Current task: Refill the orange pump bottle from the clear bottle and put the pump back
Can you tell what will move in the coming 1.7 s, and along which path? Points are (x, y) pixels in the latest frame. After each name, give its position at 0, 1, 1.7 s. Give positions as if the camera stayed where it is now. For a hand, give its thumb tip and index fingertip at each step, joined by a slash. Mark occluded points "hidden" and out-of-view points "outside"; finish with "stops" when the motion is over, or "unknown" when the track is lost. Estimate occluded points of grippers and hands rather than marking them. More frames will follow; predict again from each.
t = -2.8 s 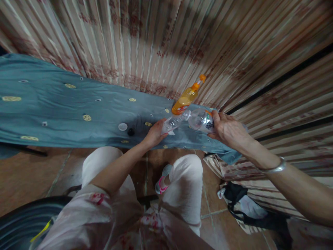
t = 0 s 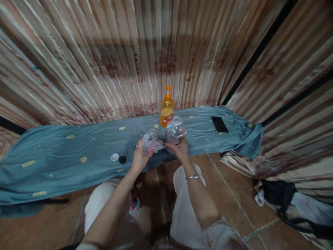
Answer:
small clear plastic bottle: (149, 142) (152, 143) (156, 143)
large clear labelled bottle: (176, 133) (176, 150) (187, 142)
right hand: (166, 143)/(179, 134) (170, 162)/(178, 138) (187, 154)/(186, 134)

